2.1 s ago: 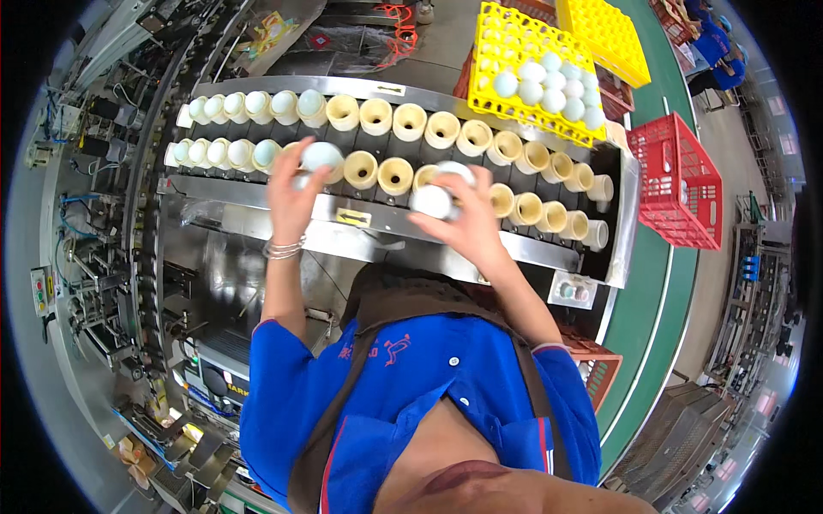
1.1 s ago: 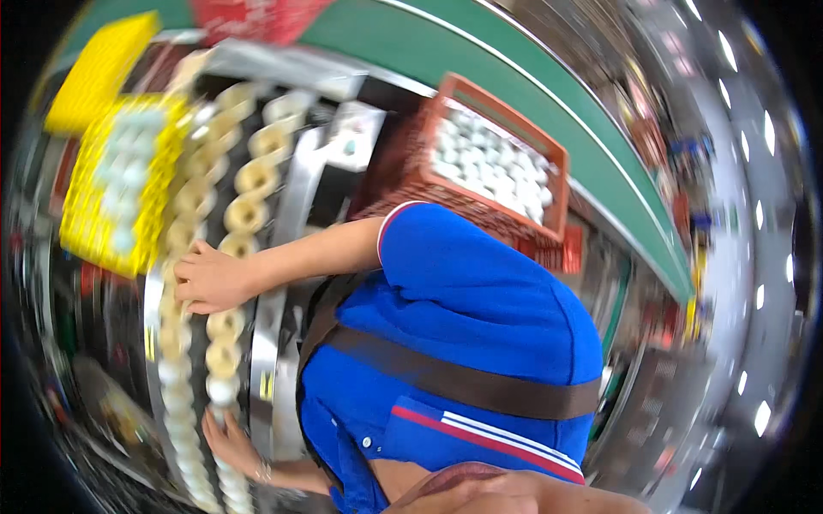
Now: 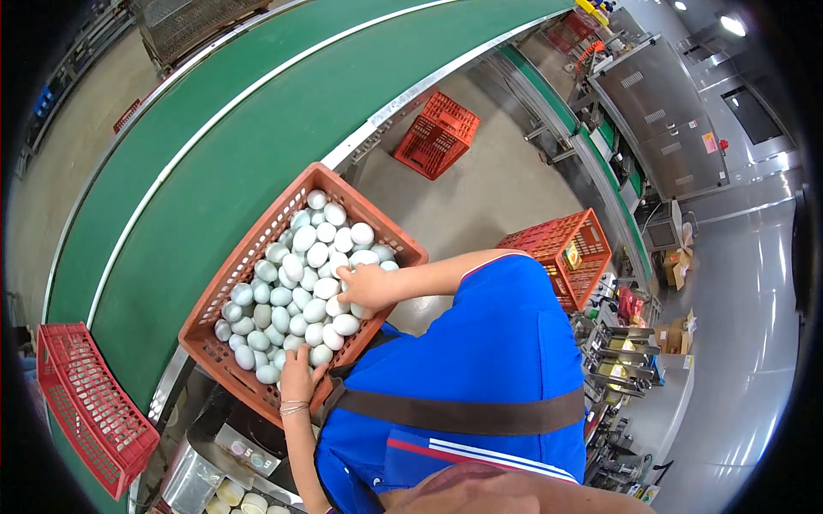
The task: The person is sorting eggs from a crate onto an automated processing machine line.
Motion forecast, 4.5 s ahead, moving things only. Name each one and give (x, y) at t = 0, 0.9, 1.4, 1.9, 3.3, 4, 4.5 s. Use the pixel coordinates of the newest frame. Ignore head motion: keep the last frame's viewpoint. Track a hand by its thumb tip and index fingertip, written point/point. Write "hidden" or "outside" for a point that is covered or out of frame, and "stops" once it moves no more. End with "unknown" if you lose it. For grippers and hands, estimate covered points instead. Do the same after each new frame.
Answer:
handful of pale eggs: (309, 352) (330, 510) outside outside hidden hidden hidden
handful of pale eggs: hidden (273, 458) outside hidden hidden hidden hidden
handful of pale eggs: hidden hidden hidden hidden (291, 265) (271, 457) outside
left hand: (324, 369)/(309, 348) outside/(306, 504) outside outside (269, 337)/(257, 329) outside outside
right hand: (373, 316)/(346, 300) (294, 458)/(265, 458) outside outside (310, 288)/(295, 278) (292, 456)/(266, 462) outside

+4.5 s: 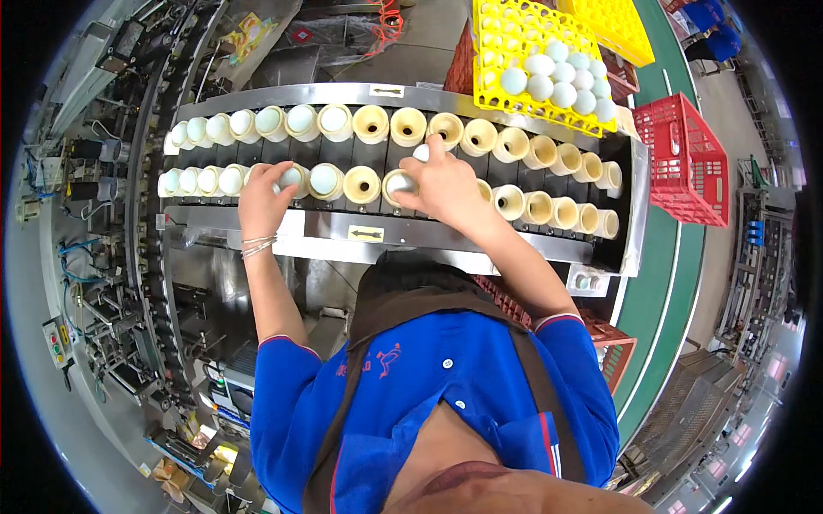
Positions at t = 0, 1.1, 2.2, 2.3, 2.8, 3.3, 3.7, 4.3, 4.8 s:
handful of pale eggs: hidden hidden (531, 360) (532, 359) (585, 353) (357, 183) (345, 130) hidden hidden
handful of pale eggs: hidden hidden (541, 397) (533, 398) (569, 385) (449, 181) hidden hidden hidden
left hand: (295, 186)/(288, 164) (547, 310)/(554, 307) (523, 364)/(536, 361) (525, 363)/(536, 360) (582, 364)/(598, 345) (366, 191)/(357, 166) (356, 126)/(351, 109) (477, 153)/(473, 132) (578, 369)/(596, 358)
right hand: (405, 190)/(406, 166) (574, 370)/(577, 366) (527, 404)/(536, 392) (519, 405)/(529, 393) (551, 389)/(566, 376) (443, 214)/(449, 180) (400, 127)/(395, 109) (594, 303)/(599, 298) (555, 382)/(572, 385)

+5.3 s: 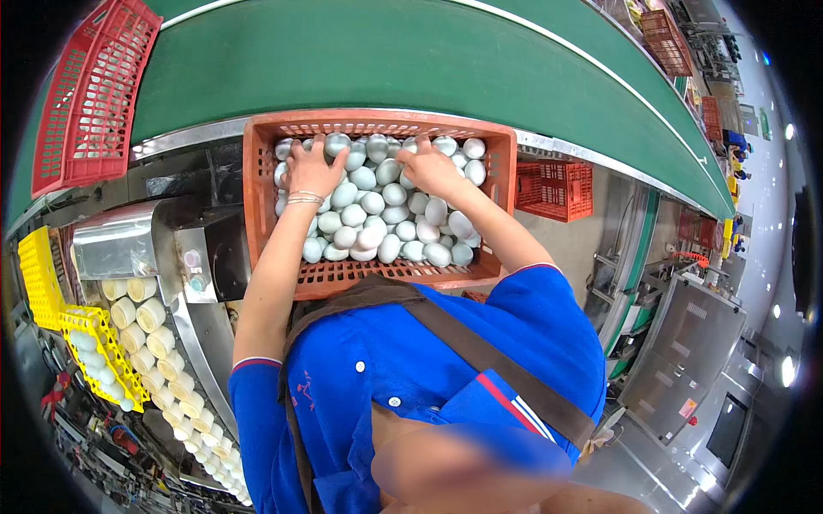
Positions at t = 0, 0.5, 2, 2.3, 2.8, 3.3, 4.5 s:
handful of pale eggs: (328, 148) (329, 149) (184, 441) (184, 429) hidden hidden hidden
handful of pale eggs: hidden (417, 149) (172, 414) (172, 410) hidden hidden hidden
left hand: (345, 153)/(318, 137) (341, 145)/(322, 136) (186, 439)/(179, 440) (190, 429)/(180, 432) (226, 441)/(213, 442) (307, 235)/(303, 210) (179, 357)/(178, 326)
right hand: (409, 174)/(398, 157) (415, 176)/(412, 162) (184, 417)/(172, 416) (158, 409)/(154, 401) (171, 365)/(168, 363) (377, 169)/(401, 149) (300, 169)/(300, 143)

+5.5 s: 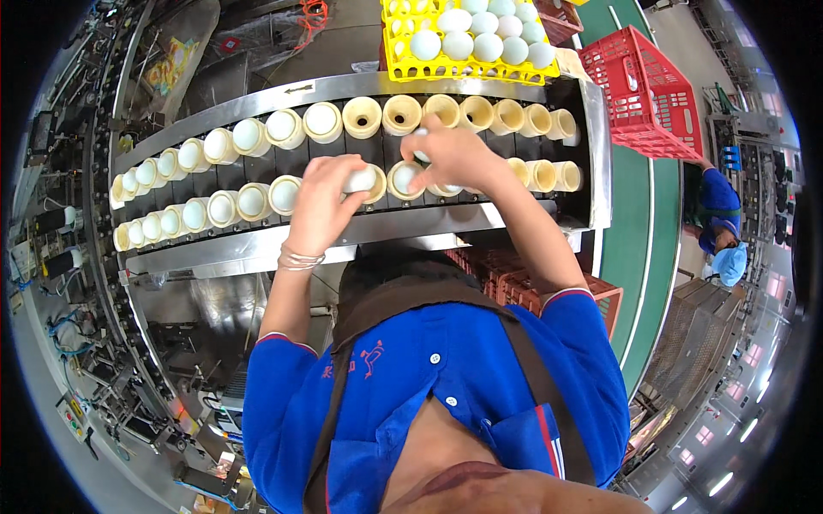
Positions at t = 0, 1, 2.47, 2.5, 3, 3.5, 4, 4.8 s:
handful of pale eggs: hidden hidden (521, 337) (521, 338) (546, 338) (548, 297) (327, 187) hidden
handful of pale eggs: hidden hidden (530, 370) (531, 371) (538, 371) (578, 313) (369, 167) hidden
left hand: (362, 194)/(365, 166) (482, 229)/(492, 215) (513, 350)/(522, 334) (514, 348)/(523, 333) (542, 337)/(549, 332) (558, 301)/(563, 285) (330, 201)/(322, 170) (252, 121)/(238, 102)
right hand: (409, 174)/(407, 150) (569, 281)/(579, 275) (520, 370)/(532, 365) (521, 370)/(533, 366) (528, 370)/(539, 368) (561, 316)/(580, 305) (369, 195)/(368, 163) (427, 165)/(435, 151)

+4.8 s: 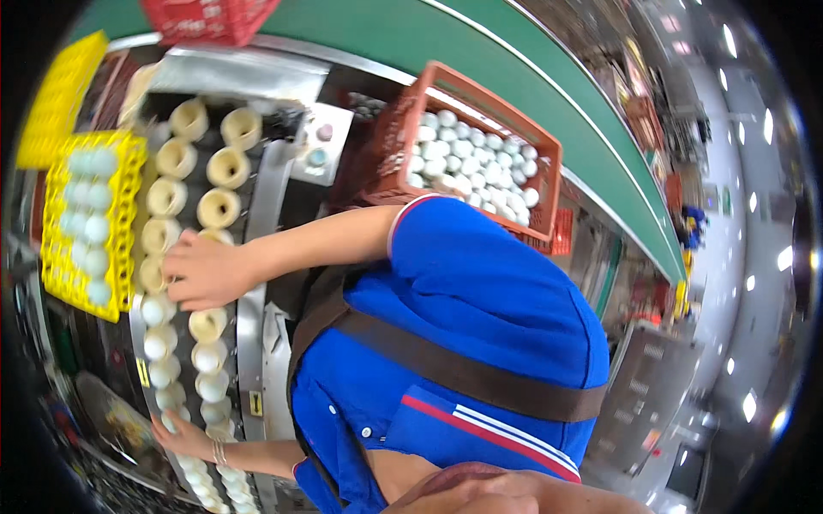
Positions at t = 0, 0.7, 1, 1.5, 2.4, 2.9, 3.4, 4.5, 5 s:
handful of pale eggs: hidden (462, 194) (446, 200) (473, 169) (206, 385) hidden hidden hidden hidden
left hand: (162, 406)/(149, 410) (462, 205)/(464, 187) (438, 211)/(454, 200) (482, 159)/(479, 155) (200, 379)/(186, 381) (196, 328)/(194, 325) (316, 207)/(309, 193) (424, 204)/(418, 184) (418, 201)/(419, 181)
right hand: (193, 302)/(182, 293) (476, 195)/(474, 184) (462, 172)/(468, 169) (448, 165)/(454, 150) (204, 310)/(181, 310) (162, 313)/(147, 311) (467, 143)/(467, 134) (484, 223)/(486, 206) (489, 217)/(486, 205)

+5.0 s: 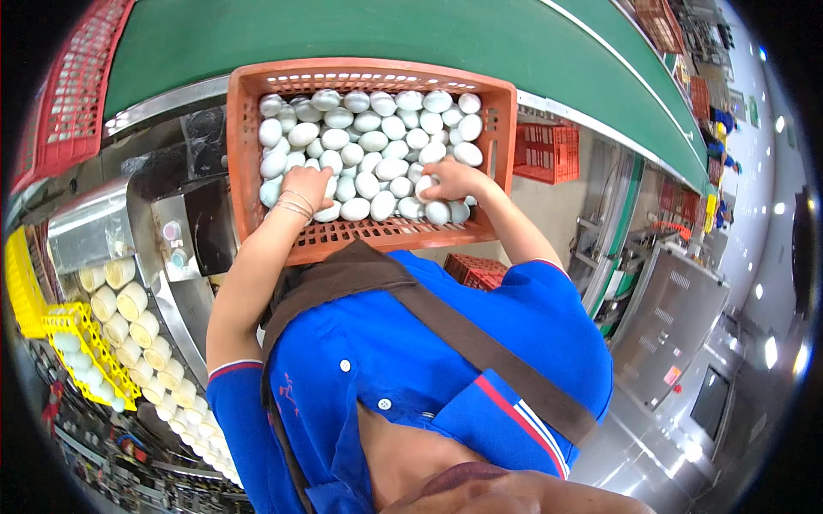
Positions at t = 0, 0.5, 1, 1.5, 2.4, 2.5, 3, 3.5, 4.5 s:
handful of pale eggs: (321, 184) (264, 195) (186, 414) (173, 417) hidden hidden hidden hidden hidden
handful of pale eggs: (428, 188) (326, 217) (170, 277) (142, 387) hidden hidden hidden hidden hidden
pale egg: hidden hidden hidden hidden hidden hidden (388, 168) (391, 150) (105, 387)
handful of pale eggs: hidden hidden hidden hidden hidden hidden hidden (442, 151) (161, 337)
left hand: (328, 203)/(325, 175) (286, 219)/(264, 179) (190, 406)/(177, 413) (174, 413)/(163, 415) (171, 353)/(158, 341) (222, 298)/(214, 277) (383, 185)/(392, 158) (384, 162)/(389, 136) (106, 385)/(97, 387)
right hand: (424, 197)/(425, 173) (437, 174)/(438, 160) (193, 294)/(161, 275) (154, 390)/(148, 392) (325, 164)/(320, 150) (411, 151)/(413, 138) (455, 141)/(454, 127) (439, 176)/(442, 155) (182, 345)/(154, 337)

